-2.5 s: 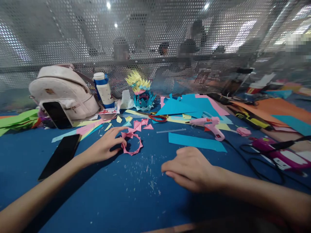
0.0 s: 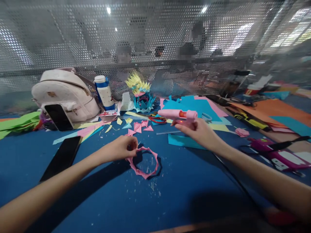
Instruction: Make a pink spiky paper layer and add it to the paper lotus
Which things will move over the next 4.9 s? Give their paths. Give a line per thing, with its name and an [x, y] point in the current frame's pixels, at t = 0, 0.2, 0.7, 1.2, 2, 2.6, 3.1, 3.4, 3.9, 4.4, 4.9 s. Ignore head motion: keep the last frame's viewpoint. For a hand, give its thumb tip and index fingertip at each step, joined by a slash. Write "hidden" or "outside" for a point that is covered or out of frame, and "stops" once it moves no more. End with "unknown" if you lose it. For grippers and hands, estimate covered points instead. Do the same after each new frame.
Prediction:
pink spiky paper ring: [144, 162] [140, 147] [133, 134] [132, 138] [132, 139] [131, 138] [130, 136] [131, 139] [132, 135] [128, 134] [131, 141]
pink hot glue gun: hidden [168, 118] [165, 126] [157, 134] [155, 136] [155, 134] [156, 133] [156, 132] [188, 118] stops
left hand: [137, 151]/[135, 152] [134, 142]/[132, 140] [130, 142]/[131, 144] [127, 142]/[128, 144] [127, 142]/[127, 144] [127, 141]/[127, 144] [124, 139]/[125, 142] [124, 139]/[125, 142] [127, 147]/[127, 146] [124, 143]/[124, 146] [125, 150]/[126, 152]

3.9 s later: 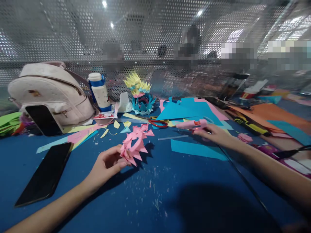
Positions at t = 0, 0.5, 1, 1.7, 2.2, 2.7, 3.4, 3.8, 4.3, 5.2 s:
pink spiky paper ring: [134, 146] [128, 144] [132, 153] [128, 149] [128, 148] [129, 148] stops
pink hot glue gun: [195, 126] [197, 127] [201, 130] stops
folded pink paper spike: [150, 133] [150, 133] [150, 133] [150, 134] [150, 137] [150, 148] [155, 151] [155, 152] [155, 150] [151, 153]
left hand: [128, 162]/[127, 159] [124, 156]/[123, 158] [125, 164]/[126, 166] [125, 163]/[121, 164] [124, 159]/[120, 161] [124, 158]/[122, 160] stops

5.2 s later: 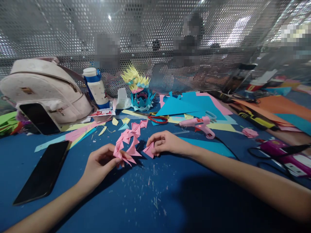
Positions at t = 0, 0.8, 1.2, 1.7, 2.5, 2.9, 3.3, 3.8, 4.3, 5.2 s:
pink spiky paper ring: [127, 148] [127, 148] [127, 148] [127, 148] [134, 156] [140, 169] [139, 164] [137, 162] [134, 162] [134, 165]
folded pink paper spike: [150, 150] [151, 152] [151, 155] [152, 156] [150, 162] [150, 174] [148, 177] [139, 171] [137, 167] [137, 168]
left hand: [121, 157]/[119, 160] [121, 157]/[119, 160] [121, 157]/[119, 160] [121, 157]/[119, 159] [125, 156]/[123, 162] [131, 168]/[128, 172] [131, 159]/[130, 164] [133, 153]/[129, 157] [133, 154]/[126, 154] [134, 152]/[126, 155]
right hand: [151, 152]/[147, 147] [151, 152]/[149, 150] [152, 156]/[152, 155] [153, 156]/[153, 154] [153, 160]/[152, 162] [156, 170]/[148, 178] [150, 174]/[145, 178] [148, 172]/[141, 172] [143, 172]/[140, 168] [142, 173]/[138, 165]

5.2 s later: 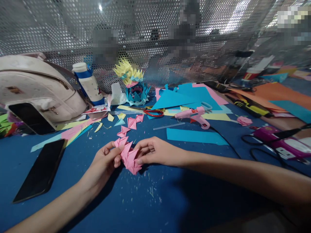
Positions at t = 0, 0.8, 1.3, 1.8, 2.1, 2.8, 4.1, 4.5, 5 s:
pink spiky paper ring: [128, 157] [129, 158] [130, 158] [130, 142] [128, 144] [128, 147] [133, 146] [131, 145] [128, 147]
left hand: [128, 145]/[121, 149] [128, 146]/[121, 149] [129, 147]/[121, 151] [132, 159]/[129, 148] [133, 163]/[134, 162] [128, 161]/[128, 166] [129, 156]/[129, 153] [129, 157]/[132, 157] [124, 160]/[132, 164]
right hand: [136, 164]/[132, 158] [135, 167]/[133, 165] [132, 169]/[135, 167] [137, 146]/[139, 147] [137, 148]/[138, 150] [137, 155]/[141, 152] [138, 150]/[136, 146] [139, 149]/[138, 149] [138, 156]/[141, 156]

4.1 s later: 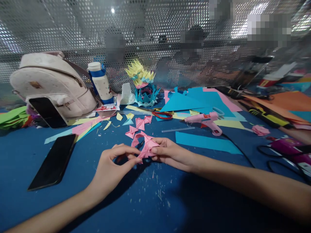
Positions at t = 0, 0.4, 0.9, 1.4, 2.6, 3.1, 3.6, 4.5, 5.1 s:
pink spiky paper ring: [144, 147] [143, 146] [141, 148] [141, 151] [142, 155] [138, 151] [146, 145] [148, 142] [149, 141]
left hand: [140, 157]/[141, 154] [141, 158]/[144, 159] [138, 160]/[145, 165] [134, 163]/[141, 165] [135, 169]/[144, 170] [133, 165]/[138, 169] [135, 153]/[133, 153] [138, 158]/[144, 156] [139, 165]/[146, 164]
right hand: [150, 152]/[147, 147] [152, 151]/[150, 151] [152, 158]/[153, 158] [156, 169]/[157, 163] [155, 170]/[159, 167] [152, 162]/[149, 151] [152, 149]/[148, 145] [147, 157]/[153, 156] [151, 157]/[154, 152]

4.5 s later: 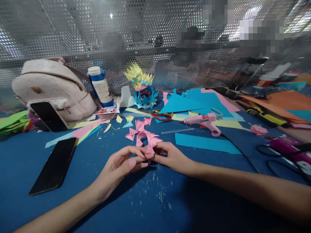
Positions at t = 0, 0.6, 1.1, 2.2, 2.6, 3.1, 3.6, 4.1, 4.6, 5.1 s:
pink spiky paper ring: [148, 144] [148, 143] [141, 146] [142, 159] stops
folded pink paper spike: [131, 134] [131, 134] [131, 134] [131, 134] [130, 135] [125, 138] [124, 144] [122, 145] stops
left hand: [138, 160]/[144, 158] [139, 167]/[146, 166] [127, 155]/[127, 166] [132, 163]/[135, 167] [128, 161]/[134, 166] [123, 143]/[123, 139] [127, 148]/[124, 147] [128, 149]/[125, 147] [124, 143]/[123, 150] [121, 141]/[121, 148]
right hand: [147, 159]/[153, 158] [151, 159]/[153, 154] [154, 153]/[151, 157] [150, 148]/[146, 146] [134, 131]/[133, 130] [132, 140]/[130, 142] [122, 146]/[123, 140] [126, 145]/[127, 144] [123, 143]/[126, 144] [123, 143]/[124, 145]

